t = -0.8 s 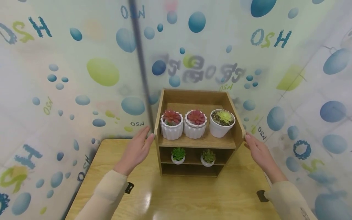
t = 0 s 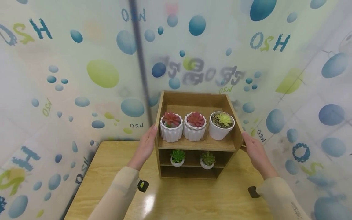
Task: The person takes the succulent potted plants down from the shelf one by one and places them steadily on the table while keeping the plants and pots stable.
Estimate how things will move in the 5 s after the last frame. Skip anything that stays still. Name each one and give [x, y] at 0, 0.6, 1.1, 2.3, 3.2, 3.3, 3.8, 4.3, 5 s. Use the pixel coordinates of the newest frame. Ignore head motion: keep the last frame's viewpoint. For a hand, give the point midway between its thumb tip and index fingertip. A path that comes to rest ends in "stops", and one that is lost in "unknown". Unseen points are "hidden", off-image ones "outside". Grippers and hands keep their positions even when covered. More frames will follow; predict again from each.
wooden shelf: [196, 136] [196, 137] [196, 137] [183, 138] [179, 139] stops
left hand: [153, 125] [154, 126] [154, 126] [140, 131] [135, 130] stops
right hand: [238, 132] [238, 132] [238, 132] [225, 137] [222, 142] [222, 141] [224, 134] [223, 131] [222, 131]

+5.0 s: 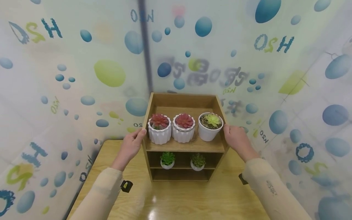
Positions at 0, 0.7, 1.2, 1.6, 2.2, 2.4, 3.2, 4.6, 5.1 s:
red succulent in white ribbed pot: [160, 129] [160, 129] [160, 129] [161, 129] [161, 128] [161, 128] [161, 131] [159, 144] [157, 148]
left hand: [140, 129] [144, 120] [155, 119] [160, 120] [161, 123] [161, 123] [160, 125] [159, 139] [156, 144]

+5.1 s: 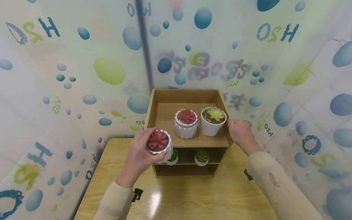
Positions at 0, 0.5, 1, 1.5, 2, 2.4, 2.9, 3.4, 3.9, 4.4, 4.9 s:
red succulent in white ribbed pot: [160, 145] [159, 149] [159, 152] [158, 157] [158, 161] [158, 165] [158, 170] [159, 175] [158, 178] stops
left hand: [159, 141] [158, 145] [157, 148] [156, 152] [156, 157] [156, 161] [157, 167] [157, 171] [157, 174] [156, 176] [158, 178]

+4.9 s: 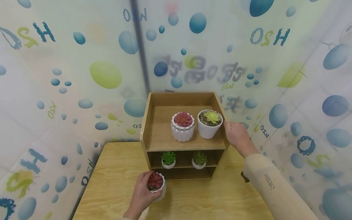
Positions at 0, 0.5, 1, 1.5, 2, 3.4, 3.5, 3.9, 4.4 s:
left hand: [155, 182] [156, 184] [157, 187] [158, 189] [157, 189] [158, 187] [158, 187] [157, 185] [158, 177]

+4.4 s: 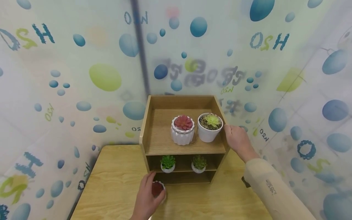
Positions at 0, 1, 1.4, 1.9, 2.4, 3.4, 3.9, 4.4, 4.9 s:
left hand: [157, 181] [166, 155] [170, 145] [175, 134] [178, 125] stops

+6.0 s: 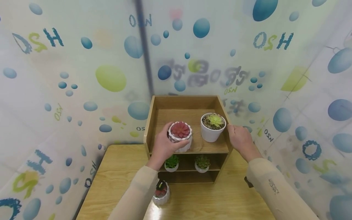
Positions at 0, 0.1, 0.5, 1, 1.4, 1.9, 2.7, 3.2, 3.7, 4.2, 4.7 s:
red succulent in white ribbed pot with twine: [180, 136] [180, 137] [179, 139] [177, 142] [176, 145] [176, 147] [175, 155] [176, 159] [179, 167] [180, 170] [181, 173]
left hand: [178, 132] [178, 132] [177, 135] [175, 138] [174, 141] [175, 143] [174, 152] [175, 158] [178, 164] [179, 167] [179, 172]

